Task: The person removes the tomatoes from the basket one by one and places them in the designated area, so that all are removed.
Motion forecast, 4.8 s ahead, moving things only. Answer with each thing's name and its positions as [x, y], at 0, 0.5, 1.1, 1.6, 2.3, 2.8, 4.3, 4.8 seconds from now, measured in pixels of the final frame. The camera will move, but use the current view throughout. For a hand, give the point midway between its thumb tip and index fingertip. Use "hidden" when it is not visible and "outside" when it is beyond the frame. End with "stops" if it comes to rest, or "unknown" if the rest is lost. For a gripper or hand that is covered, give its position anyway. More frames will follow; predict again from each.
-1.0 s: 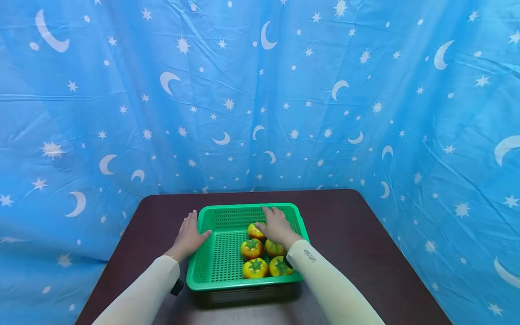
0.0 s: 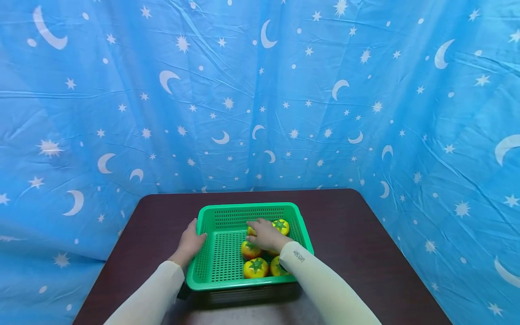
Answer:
yellow-red tomato: [253, 230] [253, 230] [253, 230] [255, 230] [254, 228] [253, 221] [276, 191] [297, 191]
right hand: [240, 231] [236, 237] [242, 220] [247, 226] [246, 231] [247, 223] [269, 193] [292, 194]

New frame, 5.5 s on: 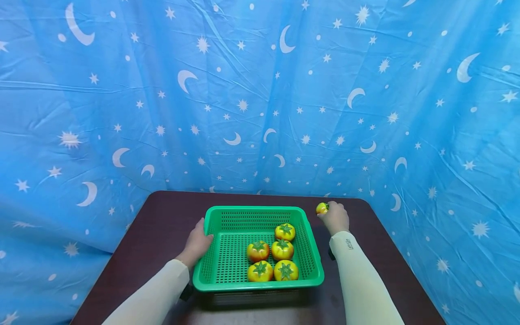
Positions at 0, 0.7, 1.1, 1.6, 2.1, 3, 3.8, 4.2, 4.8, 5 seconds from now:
yellow-red tomato: [323, 209] [321, 220] [319, 224] [317, 226] stops
right hand: [318, 211] [316, 222] [314, 225] [312, 227] [312, 229] [312, 228] [312, 218] [305, 205] [288, 197] [281, 197]

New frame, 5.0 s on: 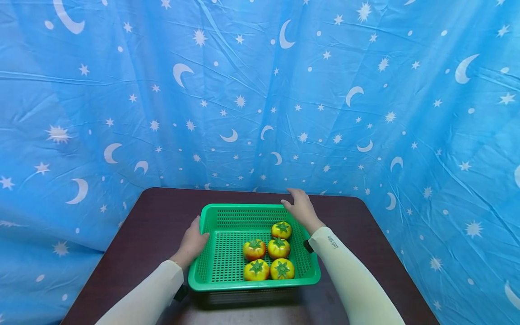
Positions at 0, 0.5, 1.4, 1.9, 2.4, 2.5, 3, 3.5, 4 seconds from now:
right hand: [278, 195] [267, 201] [261, 212] [262, 223] [269, 229] stops

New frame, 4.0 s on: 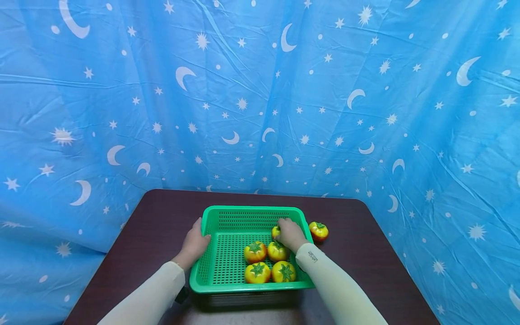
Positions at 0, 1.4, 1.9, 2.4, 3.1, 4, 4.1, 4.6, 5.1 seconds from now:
yellow-red tomato: [279, 233] [280, 228] [282, 222] [287, 215] [301, 206] [325, 206] [327, 207] [336, 211] [338, 217]
right hand: [269, 232] [271, 229] [273, 223] [278, 216] [293, 206] [319, 207] [322, 207] [331, 211] [333, 217]

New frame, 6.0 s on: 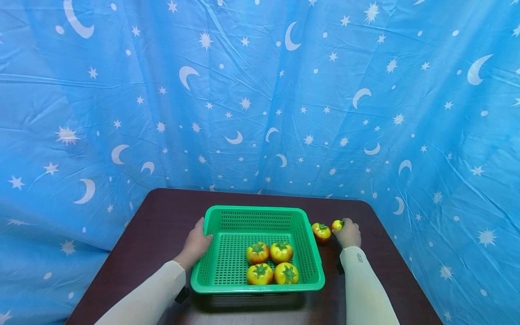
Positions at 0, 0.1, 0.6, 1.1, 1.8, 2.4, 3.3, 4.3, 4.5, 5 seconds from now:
right hand: [334, 226] [334, 227] [332, 232] [333, 233] [335, 231] [337, 232] [335, 231] [335, 229] [337, 225] [325, 212]

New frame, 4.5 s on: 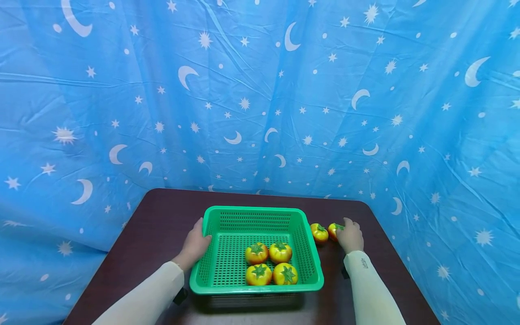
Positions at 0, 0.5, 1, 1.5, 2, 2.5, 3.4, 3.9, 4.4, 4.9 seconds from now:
right hand: [336, 225] [324, 212] [305, 204] [285, 205] [274, 209] [266, 213] [256, 233] [251, 247] [255, 251] [267, 253]

